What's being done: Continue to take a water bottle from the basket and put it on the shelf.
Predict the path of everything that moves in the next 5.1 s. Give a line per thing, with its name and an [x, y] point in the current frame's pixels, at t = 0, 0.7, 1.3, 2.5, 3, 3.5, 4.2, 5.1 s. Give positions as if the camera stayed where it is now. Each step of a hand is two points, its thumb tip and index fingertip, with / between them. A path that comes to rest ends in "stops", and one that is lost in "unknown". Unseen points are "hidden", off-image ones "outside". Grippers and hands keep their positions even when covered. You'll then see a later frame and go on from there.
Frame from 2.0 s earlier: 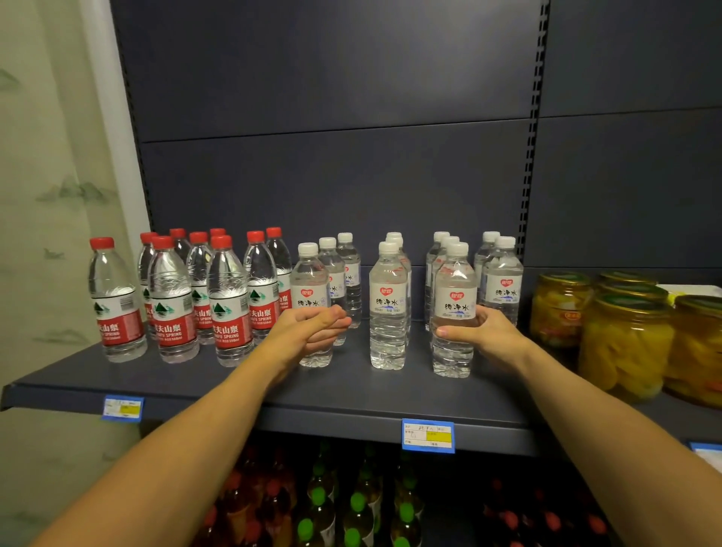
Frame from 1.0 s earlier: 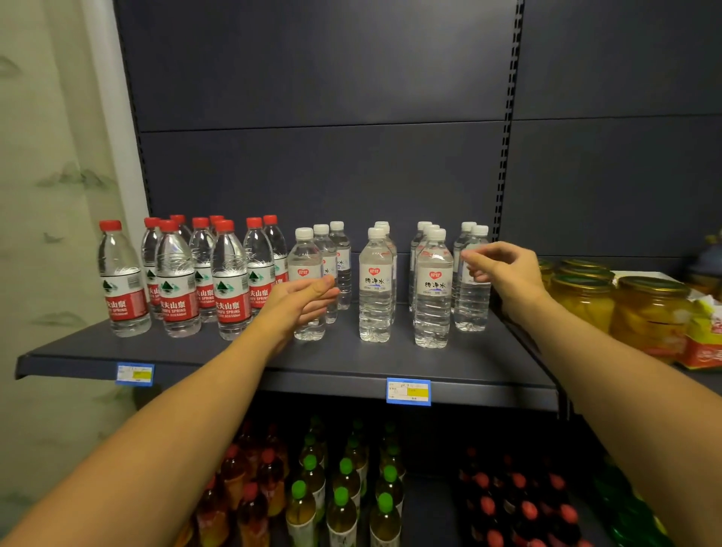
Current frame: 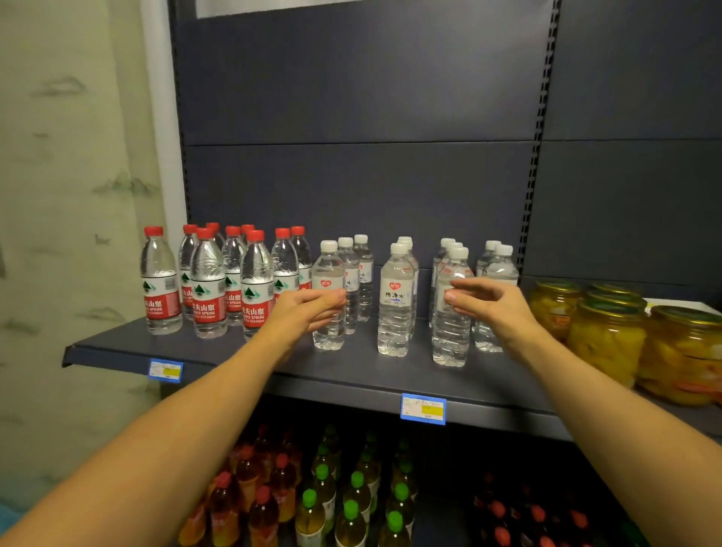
left hand: [343, 294]/[345, 296] [275, 304]/[279, 295] [161, 327]/[170, 321] outside outside outside outside outside
right hand: [448, 301]/[448, 284] [356, 306]/[360, 285] [238, 314]/[246, 299] outside outside outside outside outside

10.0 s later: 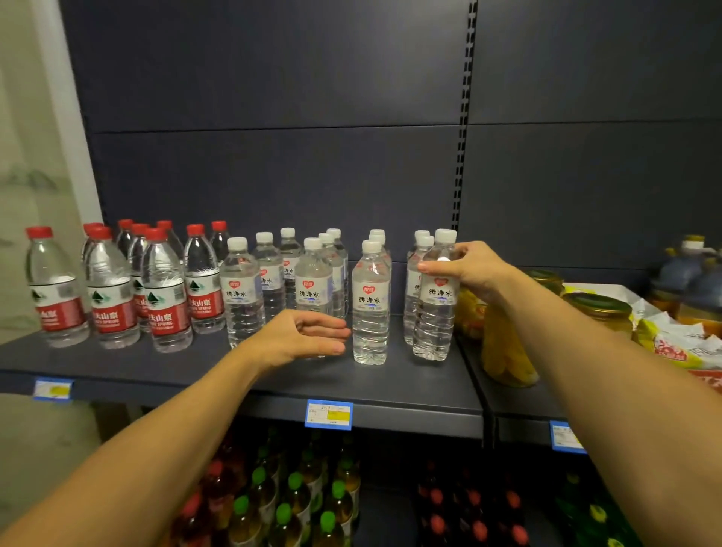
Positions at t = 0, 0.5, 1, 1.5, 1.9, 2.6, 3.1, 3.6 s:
clear water bottle with white cap and white label: [437, 298] [429, 307] [424, 309] stops
left hand: [344, 354]/[344, 327] [345, 354]/[346, 328] [341, 359]/[341, 332] [343, 356]/[342, 332] [345, 355]/[344, 332] [344, 344]/[342, 326] [346, 334]/[342, 319] [322, 328]/[312, 308]
right hand: [419, 271]/[427, 263] [405, 279]/[416, 270] [403, 282]/[414, 270] [401, 284]/[413, 266] [399, 286]/[410, 266] [395, 291]/[415, 261] [399, 292]/[418, 266] [401, 294]/[438, 266]

